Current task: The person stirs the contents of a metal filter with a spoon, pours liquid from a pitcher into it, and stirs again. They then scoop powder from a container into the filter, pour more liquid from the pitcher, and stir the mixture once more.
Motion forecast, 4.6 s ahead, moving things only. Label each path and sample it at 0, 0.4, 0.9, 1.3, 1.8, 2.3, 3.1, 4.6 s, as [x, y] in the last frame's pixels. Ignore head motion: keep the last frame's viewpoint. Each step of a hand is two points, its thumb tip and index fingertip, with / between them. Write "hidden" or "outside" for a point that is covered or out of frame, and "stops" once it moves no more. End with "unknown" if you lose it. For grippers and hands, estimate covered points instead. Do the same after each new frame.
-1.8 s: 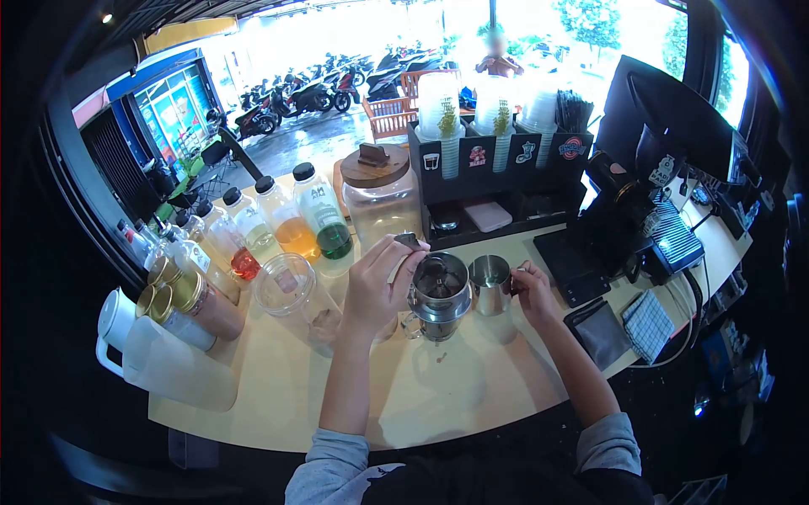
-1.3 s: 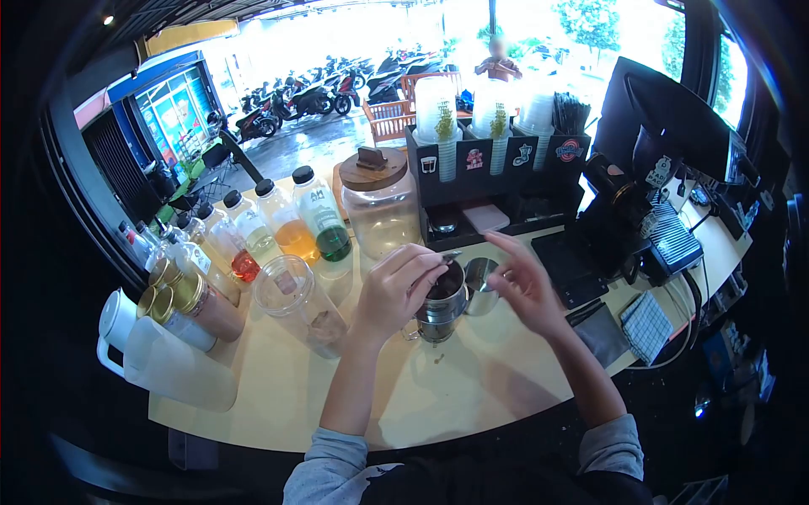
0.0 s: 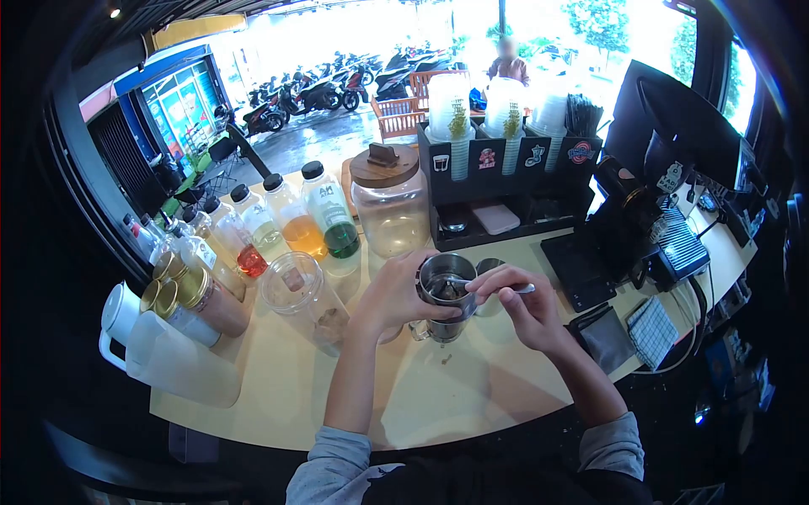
metal spoon: [489, 292] [500, 272] [494, 276] [500, 265] [499, 267] [500, 272] [495, 282] [500, 279]
left hand: [457, 316]/[442, 257] [454, 308]/[442, 247] [448, 307]/[446, 243] [448, 307]/[451, 246] [449, 308]/[452, 249] [447, 308]/[451, 249] [446, 310]/[452, 245] [446, 308]/[454, 243]
right hand: [495, 290]/[483, 295] [514, 274]/[496, 283] [517, 261]/[500, 270] [528, 245]/[511, 255] [519, 252]/[502, 260] [520, 255]/[503, 262] [508, 265]/[501, 267] [510, 264]/[508, 265]

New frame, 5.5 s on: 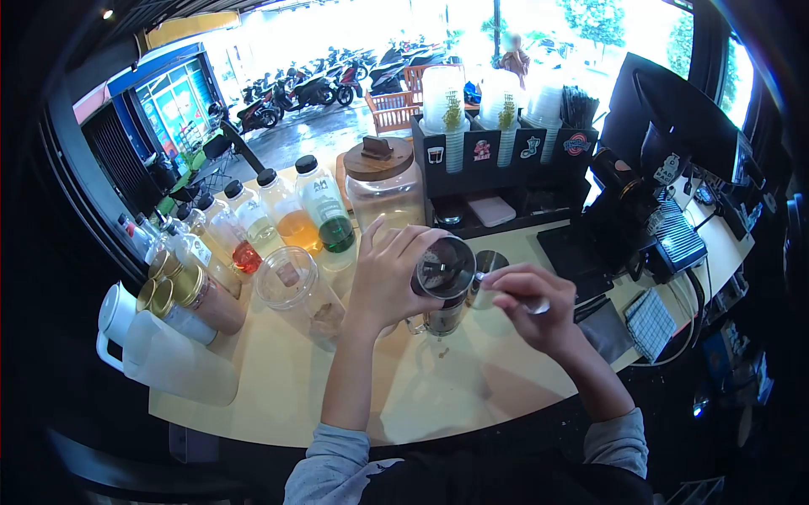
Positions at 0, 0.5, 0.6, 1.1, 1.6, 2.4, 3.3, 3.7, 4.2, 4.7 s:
metal spoon: [492, 287] [486, 293] [489, 282] [486, 295] [484, 302] [492, 297] [492, 297] [500, 279] [486, 270] [478, 276]
right hand: [484, 307]/[493, 292] [486, 303]/[487, 294] [488, 295]/[492, 286] [485, 306]/[488, 296] [482, 317]/[487, 304] [483, 328]/[488, 311] [496, 314]/[496, 300] [505, 290]/[501, 279] [483, 276]/[481, 266] [471, 281]/[468, 270]

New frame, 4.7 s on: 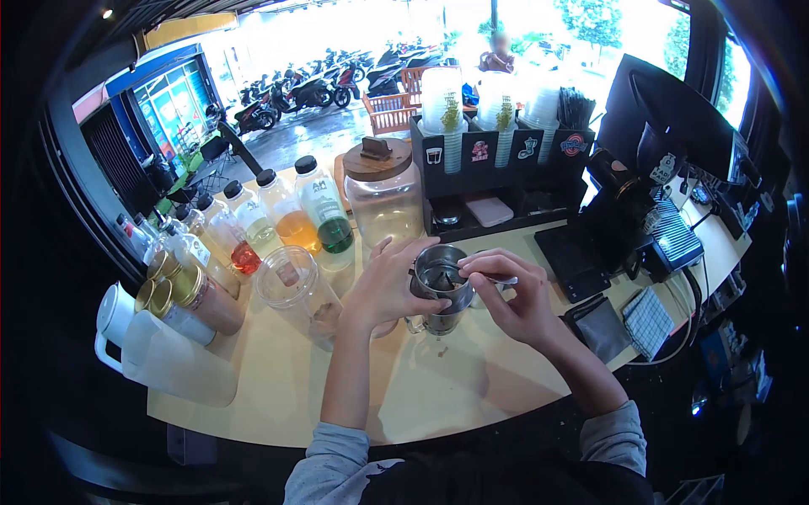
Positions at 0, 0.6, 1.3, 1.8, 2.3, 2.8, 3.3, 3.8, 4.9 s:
metal spoon: [478, 274] [426, 250] [398, 236] [398, 239] [397, 239] [399, 239] [388, 238] [404, 242] [411, 243]
small steel pitcher: [484, 280] [484, 280] [508, 260] [483, 227] [467, 225] [467, 227] [471, 228] [463, 227] [477, 233]
left hand: [444, 306]/[437, 239] [437, 258]/[431, 252] [407, 238]/[397, 240] [407, 240]/[395, 243] [407, 240]/[393, 245] [408, 242]/[394, 245] [395, 237]/[384, 241] [409, 240]/[396, 246] [419, 243]/[405, 244]
right hand: [471, 278]/[468, 268] [513, 257]/[515, 248] [527, 243]/[530, 251] [499, 207]/[519, 206] [475, 211]/[502, 205] [472, 220]/[501, 210] [482, 214]/[508, 208] [470, 219]/[500, 210] [483, 227]/[514, 219]

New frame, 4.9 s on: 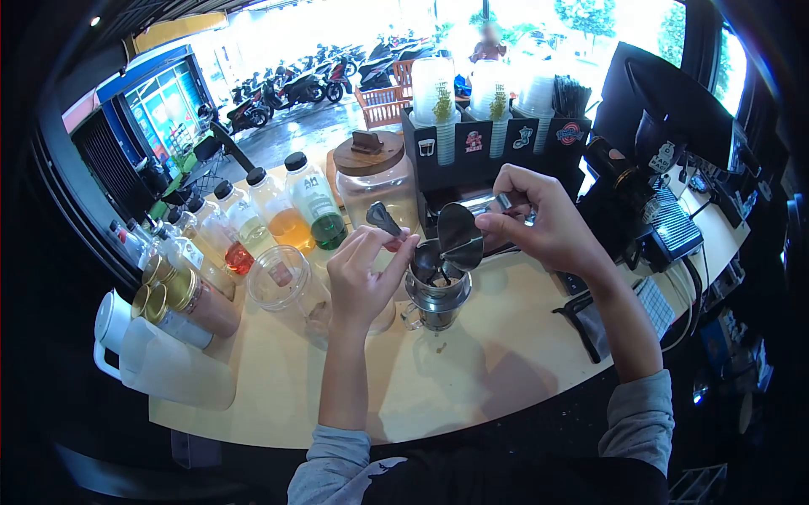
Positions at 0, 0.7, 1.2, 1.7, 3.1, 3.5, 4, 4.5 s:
metal spoon: [403, 239] [405, 240] [422, 239] [479, 281] [490, 255] [502, 247] [516, 230] [526, 231]
metal drip filter: [439, 275] [439, 275] [439, 275] [439, 275] [439, 262] [444, 264] [431, 256] [433, 257]
small steel pitcher: [471, 229] [509, 250] [493, 278] [488, 283] stops
left hand: [412, 238]/[397, 240] [410, 238]/[400, 237] [428, 245]/[429, 237] [470, 290]/[471, 264] [437, 295]/[432, 231] [437, 298]/[439, 231] [440, 286]/[417, 232] [443, 285]/[418, 229]
right hand: [478, 221]/[510, 211] [526, 233]/[539, 240] [518, 271]/[521, 280] [479, 297]/[469, 278] [515, 233]/[495, 237] [525, 220]/[511, 228] [553, 229]/[541, 224] [570, 239]/[549, 233]

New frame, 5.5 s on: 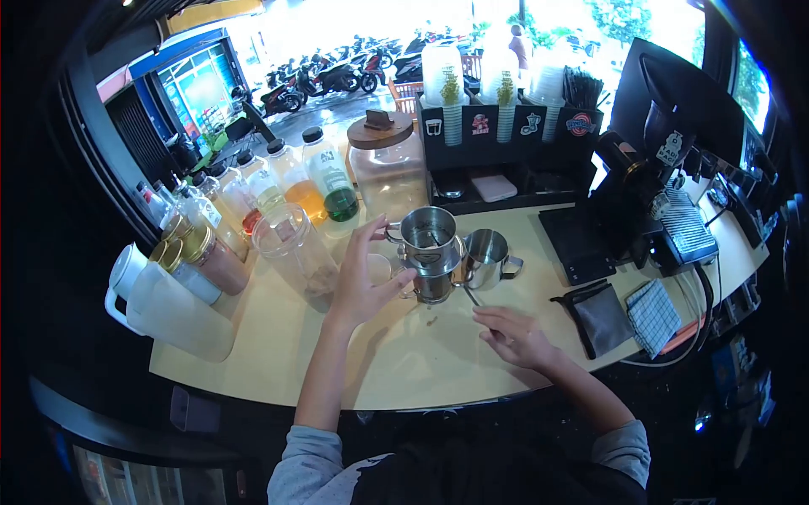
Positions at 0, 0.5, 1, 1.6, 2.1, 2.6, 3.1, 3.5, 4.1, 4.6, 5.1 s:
clear plastic powder jar: [297, 254] [297, 254] [300, 257] [312, 256] [314, 260] [308, 258] stops
white plastic spoon: hidden hidden hidden hidden [293, 267] [297, 259] [297, 247] [305, 243] [305, 243] [299, 265] [294, 266]
left hand: [415, 273]/[384, 217] [367, 293]/[347, 262] [304, 285]/[268, 258] [335, 300]/[298, 265] [334, 301]/[289, 265] [331, 300]/[285, 265] [326, 300]/[280, 266] stops
right hand: [486, 332]/[482, 315] [475, 372]/[474, 336] [300, 242]/[291, 232] [316, 245]/[316, 239] [297, 249]/[308, 247] [303, 240]/[312, 243] [305, 226]/[316, 227] [317, 222]/[330, 225] [319, 224]/[330, 232] [303, 253]/[308, 251] [298, 252]/[310, 251]

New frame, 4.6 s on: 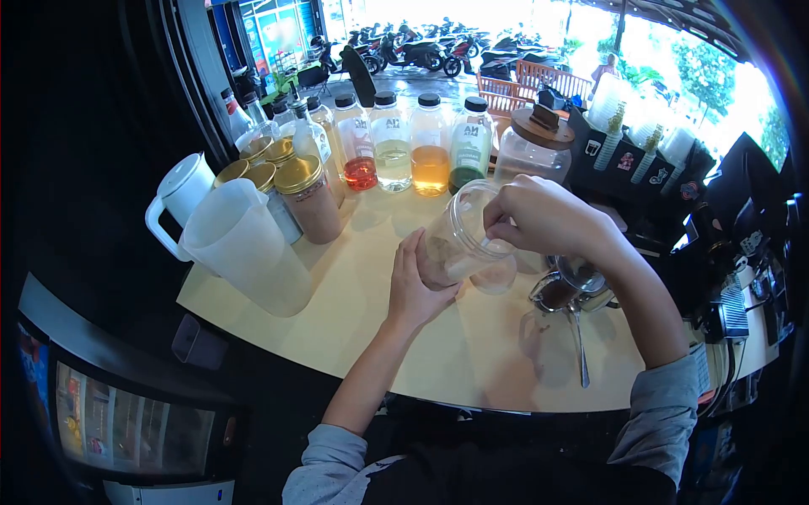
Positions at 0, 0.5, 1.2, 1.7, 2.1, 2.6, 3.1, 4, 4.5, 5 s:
clear plastic powder jar: [464, 237] [464, 238] [466, 235] [459, 231] [437, 227] stops
white plastic spoon: [484, 244] [481, 243] [494, 232] [500, 196] [534, 187] [637, 223] [642, 236] [641, 250] [592, 186] [443, 221]
left hand: [457, 282]/[421, 228] [458, 282]/[422, 228] [454, 281]/[419, 228] [455, 281]/[414, 229] [458, 283]/[411, 235] [450, 259]/[396, 230] [597, 286]/[587, 206] [584, 286]/[578, 208] [482, 271]/[436, 234] [455, 286]/[399, 232]
right hand: [499, 233]/[496, 231] [497, 231]/[504, 234] [514, 217]/[517, 228] [541, 184]/[542, 196] [577, 182]/[576, 191] [668, 224]/[665, 233] [668, 235]/[664, 240] [666, 254]/[667, 251] [629, 190]/[633, 190] [451, 202]/[453, 199]

